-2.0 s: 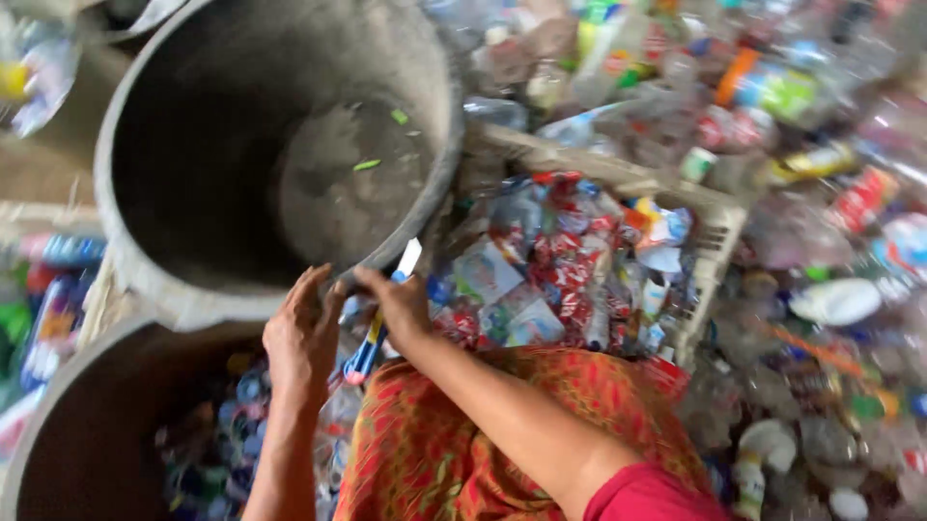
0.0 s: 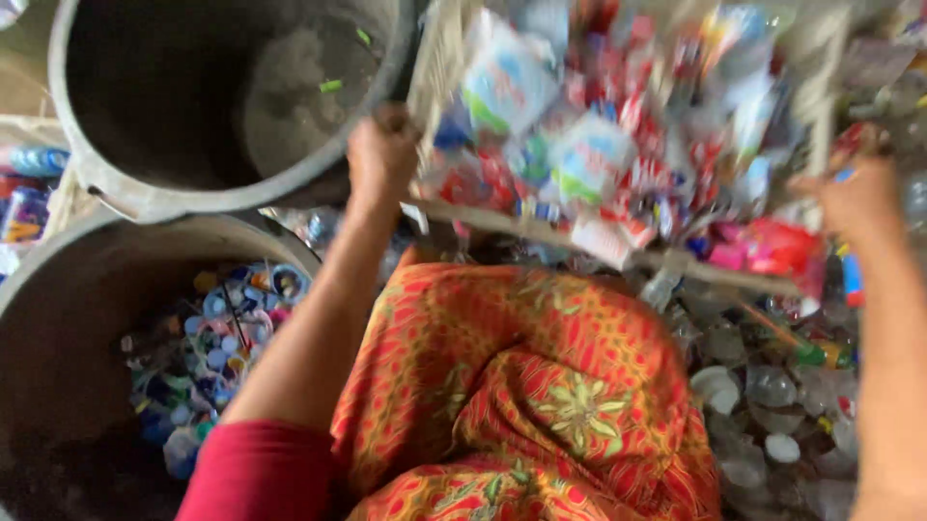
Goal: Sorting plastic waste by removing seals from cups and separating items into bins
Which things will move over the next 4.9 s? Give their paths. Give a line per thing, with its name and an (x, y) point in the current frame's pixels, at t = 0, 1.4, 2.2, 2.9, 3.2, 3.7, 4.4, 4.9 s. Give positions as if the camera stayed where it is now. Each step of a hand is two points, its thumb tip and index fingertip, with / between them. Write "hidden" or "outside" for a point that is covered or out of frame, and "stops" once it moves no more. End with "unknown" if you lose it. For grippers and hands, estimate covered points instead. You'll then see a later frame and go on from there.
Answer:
blue utility knife: (850, 268) outside (920, 410) (866, 315) (822, 250) (716, 237) (632, 294) (775, 251)
cream plastic crate of labels: (623, 137) (612, 159) stops
clear plastic Vit cup: hidden (895, 388) (902, 390) (791, 288) (694, 214) (687, 160) (630, 193) (597, 189)
red and white Vit cup seal: hidden (906, 392) (910, 395) (800, 292) (696, 213) (689, 145) (632, 177) (607, 188)
left hand: (415, 136)/(408, 122) (453, 236)/(453, 212) (839, 387)/(834, 374) (770, 311)/(836, 230) (735, 250)/(713, 176) (718, 170)/(676, 120) (651, 199)/(633, 156) (614, 219)/(601, 146)
right hand: (799, 193)/(829, 194) (733, 489)/(724, 482) (902, 381)/outside (838, 276)/(842, 264) (790, 209)/(760, 219) (698, 192)/(706, 201) (635, 215)/(623, 243) (687, 166)/(673, 159)

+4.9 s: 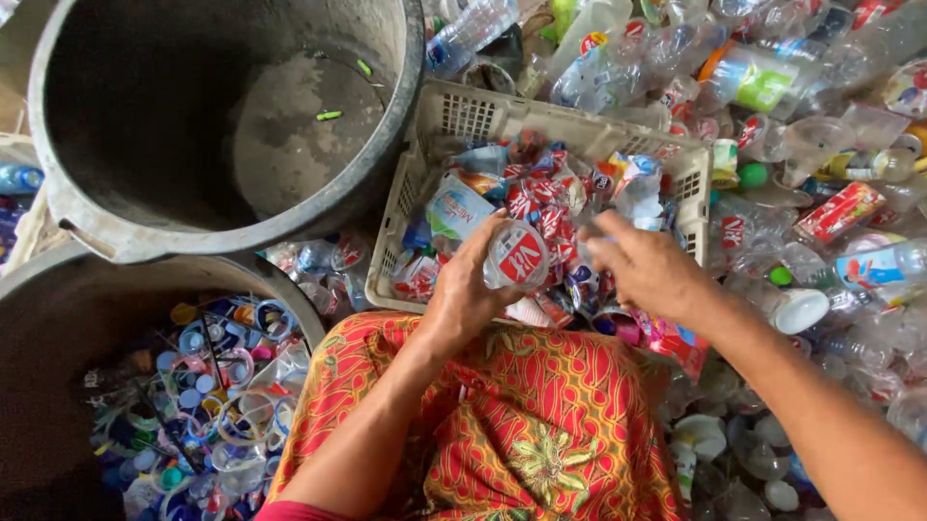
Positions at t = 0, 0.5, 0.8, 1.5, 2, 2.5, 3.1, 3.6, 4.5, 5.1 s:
blue utility knife: (681, 327) (702, 256) (714, 261) (553, 256) (575, 293) (567, 274) (556, 273) (578, 316) (496, 251) (504, 194)
clear plastic Vit cup: (511, 256) (520, 276) (527, 282) (513, 263) (500, 255) (509, 245) (497, 240) (514, 275) (447, 235) (436, 266)
red and white Vit cup seal: (520, 256) (528, 275) (535, 283) (519, 268) (513, 281) (531, 278) (522, 263) (539, 331) hidden hidden
left hand: (526, 290)/(509, 216) (526, 303)/(523, 228) (525, 304)/(530, 241) (510, 285)/(505, 218) (493, 280)/(485, 211) (507, 284)/(511, 270) (498, 270)/(496, 269) (503, 295)/(523, 245) (449, 241)/(436, 241) (411, 243)/(415, 243)
right hand: (595, 237)/(586, 226) (567, 248)/(529, 213) (574, 249)/(537, 225) (525, 257)/(528, 235) (524, 287)/(519, 281) (522, 272)/(524, 259) (522, 259)/(523, 256) (555, 329)/(530, 326) (457, 263)/(450, 230) (479, 180)/(483, 195)

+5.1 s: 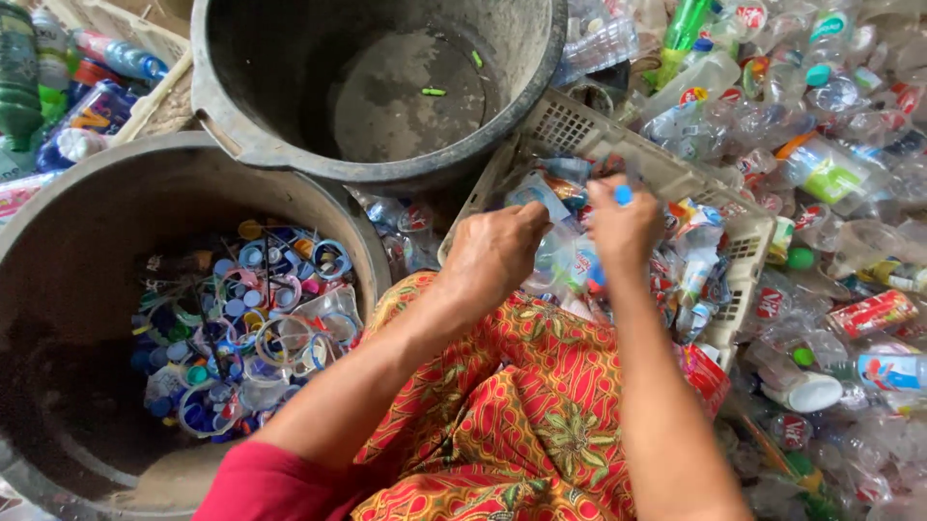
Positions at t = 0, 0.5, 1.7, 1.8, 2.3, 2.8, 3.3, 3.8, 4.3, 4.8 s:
blue utility knife: (616, 210) (544, 184) hidden hidden (546, 130) (596, 180) (808, 365) (793, 357) (820, 361) (523, 237)
clear plastic Vit cup: (539, 253) (477, 205) (524, 210) (527, 210) (476, 169) (342, 117) stops
clear plastic Vit cup: hidden hidden hidden hidden hidden (793, 316) (793, 316) (793, 313) (746, 261) (493, 293)
red and white Vit cup seal: hidden hidden hidden hidden hidden (788, 310) (788, 310) (721, 291) (655, 273) (498, 286)
left hand: (534, 224)/(535, 225) (454, 173)/(462, 160) (537, 228)/(528, 229) (542, 226)/(533, 232) (488, 188)/(493, 175) (479, 189)/(483, 173) (617, 288)/(628, 279) (748, 354)/(749, 343) (713, 303)/(706, 258) (494, 320)/(492, 267)
right hand: (596, 191)/(595, 205) (497, 161)/(505, 154) (565, 221)/(556, 212) (570, 216)/(563, 209) (510, 156)/(509, 140) (608, 130)/(582, 116) (768, 348)/(824, 354) (768, 333)/(779, 348) (766, 312)/(763, 303) (475, 251)/(482, 243)

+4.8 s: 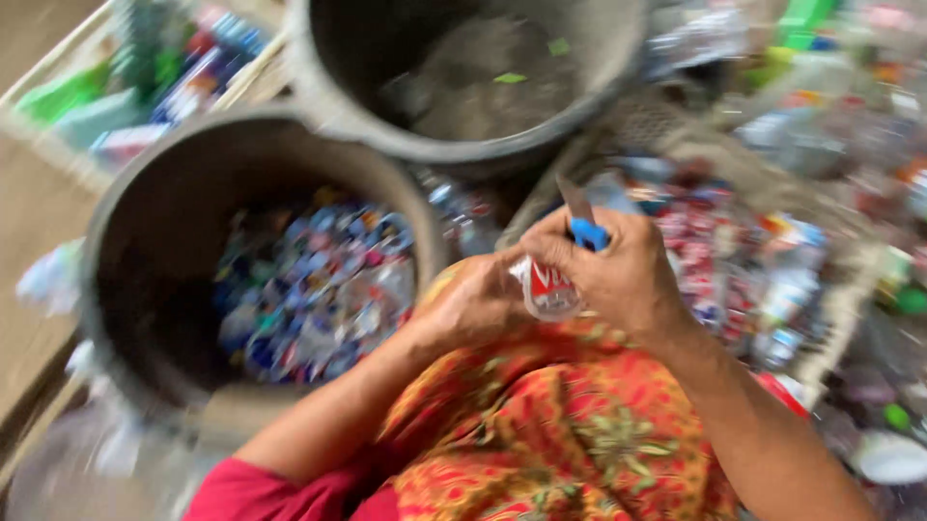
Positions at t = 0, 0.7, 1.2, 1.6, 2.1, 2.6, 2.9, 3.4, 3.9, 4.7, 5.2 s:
blue utility knife: (585, 233) (410, 260) (519, 266) (603, 278) (593, 341) (584, 394) (608, 319) (681, 288) (677, 318) (722, 276) (713, 279)
clear plastic Vit cup: (545, 285) (329, 250) (420, 268) (507, 265) (548, 265) (539, 250) (562, 258) (633, 276) (639, 288) (649, 259) (633, 255)
red and white Vit cup seal: (547, 285) (389, 238) (478, 258) (521, 257) (550, 256) (546, 240) (562, 253) (618, 291) (627, 299) (643, 313) (634, 326)
left hand: (541, 314)/(547, 262) (371, 271)/(341, 230) (425, 286)/(436, 225) (501, 236)/(517, 220) (542, 244)/(547, 226) (539, 230)/(544, 218) (554, 228)/(564, 212) (605, 309)/(651, 221) (617, 320)/(639, 249) (646, 299)/(657, 275) (633, 294)/(624, 297)
right hand: (533, 241)/(541, 233) (363, 242)/(368, 228) (464, 256)/(476, 230) (598, 274)/(589, 242) (601, 291)/(575, 233) (552, 326)/(543, 279) (580, 285)/(586, 269) (642, 261)/(649, 255) (640, 292)/(636, 290) (710, 249)/(702, 253) (679, 262)/(674, 268)

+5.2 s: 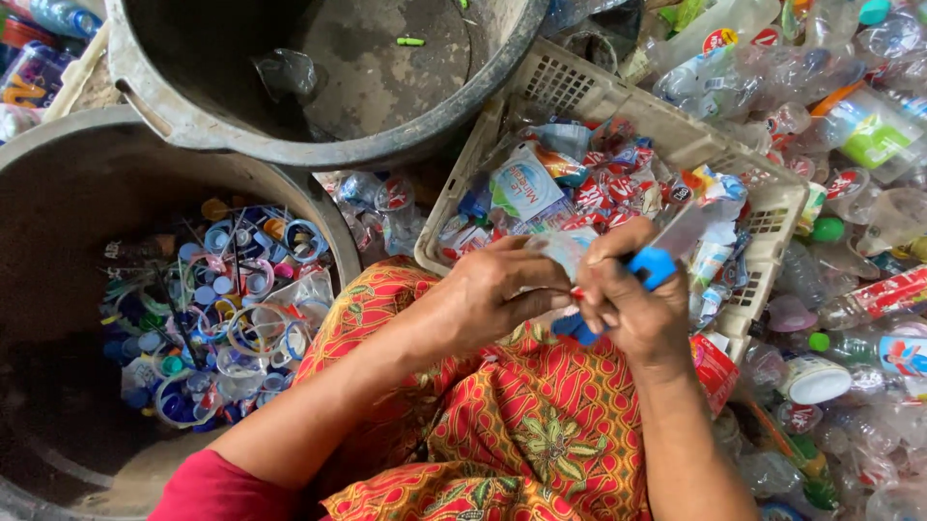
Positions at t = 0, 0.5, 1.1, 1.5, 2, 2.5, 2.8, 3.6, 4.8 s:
blue utility knife: (645, 271) (707, 223) (551, 181) (551, 252) (584, 273) (586, 271) (625, 262) (773, 99) (650, 326)
clear plastic Vit cup: (555, 265) (541, 239) (455, 195) (505, 199) (539, 215) (537, 226) (518, 218) (338, 130) (338, 130)
left hand: (564, 300)/(556, 302) (542, 291)/(535, 277) (441, 240)/(440, 225) (498, 247)/(503, 247) (535, 264)/(548, 264) (541, 268)/(551, 275) (532, 258)/(536, 269) (531, 167)/(536, 143) (572, 316)/(546, 243)
right hand: (607, 258)/(603, 262) (680, 198)/(696, 183) (521, 196)/(515, 170) (572, 264)/(550, 248) (604, 282)/(581, 259) (610, 281)/(588, 257) (595, 233)/(578, 214) (733, 105)/(743, 94) (619, 306)/(631, 233)

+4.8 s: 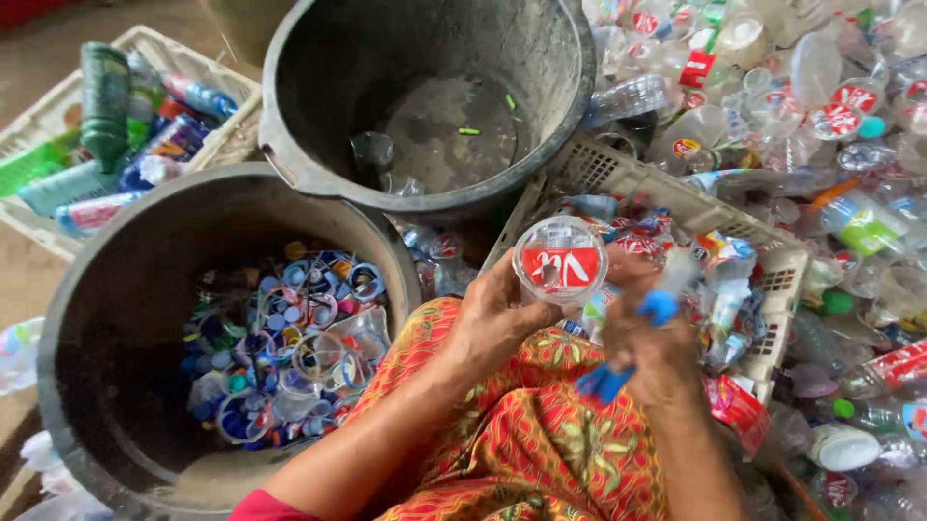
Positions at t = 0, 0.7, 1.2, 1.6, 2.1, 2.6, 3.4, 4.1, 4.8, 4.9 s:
blue utility knife: (642, 326) (571, 406) (582, 415) (564, 438) (543, 466) (505, 419) (525, 354) (604, 339) hidden hidden
clear plastic Vit cup: (559, 262) (531, 316) (479, 380) (481, 364) (455, 336) (448, 329) (470, 351) (534, 331) (571, 242) (570, 242)
red and white Vit cup seal: (559, 263) (531, 303) (486, 390) (486, 365) (465, 345) (448, 329) (481, 351) (542, 341) hidden hidden
left hand: (579, 310)/(562, 258) (540, 373)/(529, 280) (480, 358)/(501, 313) (478, 346)/(481, 312) (452, 325)/(459, 296) (484, 392)/(449, 265) (475, 393)/(477, 303) (541, 370)/(545, 315) (557, 265)/(561, 267) (555, 262)/(557, 266)
right hand: (616, 307)/(627, 255) (536, 371)/(540, 360) (608, 328)/(555, 326) (519, 356)/(508, 316) (477, 365)/(462, 333) (472, 363)/(458, 360) (469, 360)/(479, 338) (537, 325)/(545, 317) (630, 275)/(630, 249) (611, 294)/(594, 271)

